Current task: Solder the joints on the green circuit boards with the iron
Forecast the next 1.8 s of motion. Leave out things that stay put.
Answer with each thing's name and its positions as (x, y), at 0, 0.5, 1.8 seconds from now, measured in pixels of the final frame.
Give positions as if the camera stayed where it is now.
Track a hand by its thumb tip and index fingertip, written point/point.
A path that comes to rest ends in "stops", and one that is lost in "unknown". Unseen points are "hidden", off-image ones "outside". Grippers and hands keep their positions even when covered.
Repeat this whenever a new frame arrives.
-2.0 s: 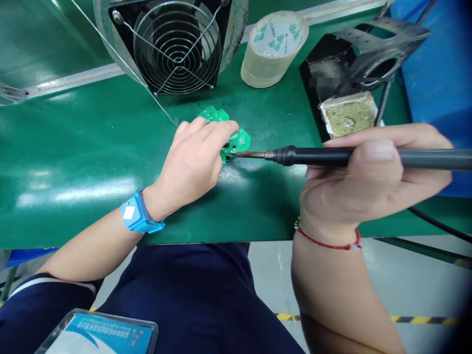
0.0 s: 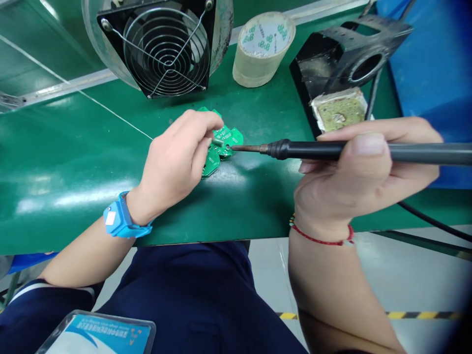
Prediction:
black soldering iron: (343, 150) (340, 154) (300, 122)
thin silver solder wire: (100, 103) (141, 74) (60, 74)
stack of green circuit board panels: (217, 143) (212, 132) (207, 147)
left hand: (208, 138)/(223, 134) (209, 141)/(229, 135) (179, 128)/(179, 133)
right hand: (367, 131)/(318, 137) (363, 136)/(319, 138) (277, 125)/(286, 91)

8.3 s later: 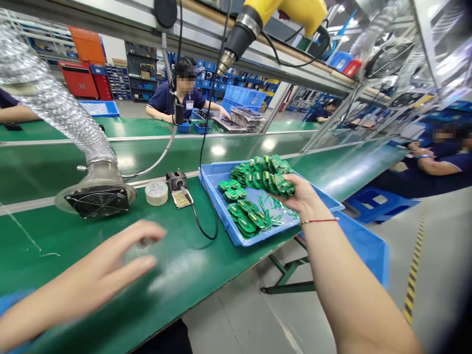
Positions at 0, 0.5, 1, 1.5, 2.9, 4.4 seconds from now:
stack of green circuit board panels: hidden (218, 190) (207, 187) (113, 245) (82, 268) (97, 267)
left hand: (175, 239)/(179, 219) (225, 189)/(218, 182) (206, 187)/(204, 185) (121, 263)/(110, 221) (91, 293)/(96, 235) (59, 270)/(100, 242)

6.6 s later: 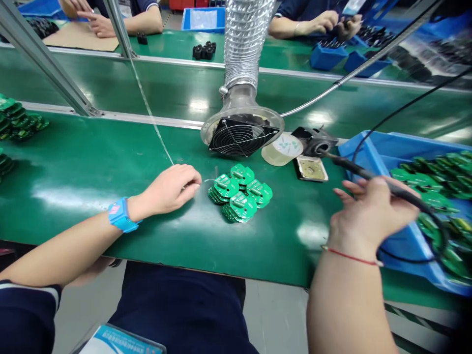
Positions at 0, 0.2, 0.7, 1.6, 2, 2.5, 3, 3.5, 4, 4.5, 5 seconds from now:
black soldering iron: (372, 178) (361, 208) (321, 244) (324, 238) (319, 232) (318, 232) (325, 226) (342, 196) (329, 199) (325, 198) (324, 196)
thin silver solder wire: (156, 128) (172, 121) (173, 129) (185, 142) (187, 142) (186, 143) (173, 142) (200, 117) (209, 118) (216, 122) (212, 121)
left hand: (195, 184)/(196, 189) (208, 191)/(211, 197) (206, 188)/(207, 195) (217, 194)/(216, 199) (220, 194)/(218, 197) (219, 191)/(214, 195) (218, 190)/(215, 192) (218, 177)/(222, 183) (228, 175)/(231, 180) (235, 176)/(234, 182) (239, 176)/(233, 184)
right hand: (376, 181)/(386, 188) (364, 212)/(377, 215) (319, 236)/(312, 228) (319, 230)/(313, 223) (316, 224)/(307, 218) (319, 226)/(311, 218) (342, 231)/(327, 215) (355, 186)/(343, 194) (339, 182)/(326, 190) stops

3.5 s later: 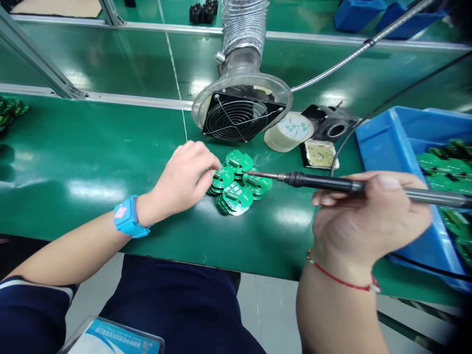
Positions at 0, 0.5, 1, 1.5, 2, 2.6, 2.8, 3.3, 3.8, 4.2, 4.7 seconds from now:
black soldering iron: (354, 186) (341, 187) (334, 186) (334, 183) (353, 185) (345, 214) (341, 214) (338, 213) (338, 210) (347, 209) (290, 212)
thin silver solder wire: (178, 88) (184, 89) (193, 94) (188, 93) (158, 100) (169, 115) (171, 119) (177, 122) (177, 120) (164, 119) (171, 112)
left hand: (209, 166)/(214, 172) (222, 163)/(225, 168) (230, 164)/(229, 171) (234, 163)/(228, 173) (208, 173)/(222, 171) (213, 201)/(216, 208) (216, 202)/(217, 208) (226, 204)/(226, 209) (228, 203)/(229, 208) (227, 202)/(229, 205) (259, 214)/(252, 217)
right hand: (375, 175)/(358, 185) (354, 171)/(336, 180) (358, 171)/(337, 179) (354, 170)/(334, 178) (379, 175)/(343, 169) (362, 201)/(333, 206) (352, 199)/(327, 205) (351, 198)/(329, 205) (352, 196)/(330, 203) (381, 199)/(339, 202) (270, 216)/(283, 191)

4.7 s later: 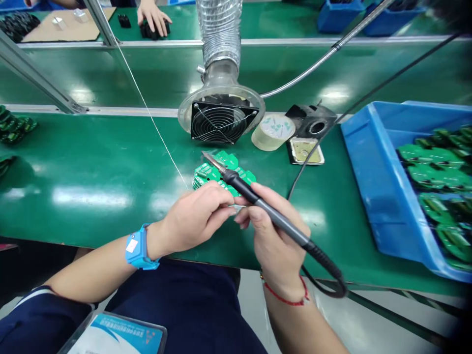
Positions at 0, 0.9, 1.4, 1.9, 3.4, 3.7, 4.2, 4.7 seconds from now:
black soldering iron: (262, 205) (344, 247) (336, 240) (335, 238) (341, 233) (341, 234) (317, 222) (281, 212)
thin silver solder wire: (153, 123) (155, 116) (161, 122) (164, 122) (132, 116) (143, 116) (83, 118) (151, 124)
single panel of four green circuit boards: (224, 172) (224, 172) (224, 172) (224, 172) (225, 177) (226, 174) (158, 170) (150, 171)
left hand: (237, 208)/(231, 211) (208, 182)/(213, 188) (211, 182)/(216, 186) (211, 181)/(216, 186) (203, 166)/(198, 169) (211, 168)/(204, 170) (146, 157)/(139, 164) (179, 187)/(185, 191)
right hand: (247, 209)/(255, 185) (335, 233)/(327, 222) (322, 225)/(316, 218) (321, 225)/(316, 217) (341, 227)/(335, 216) (352, 234)/(347, 221) (325, 223)/(317, 211) (269, 203)/(264, 199)

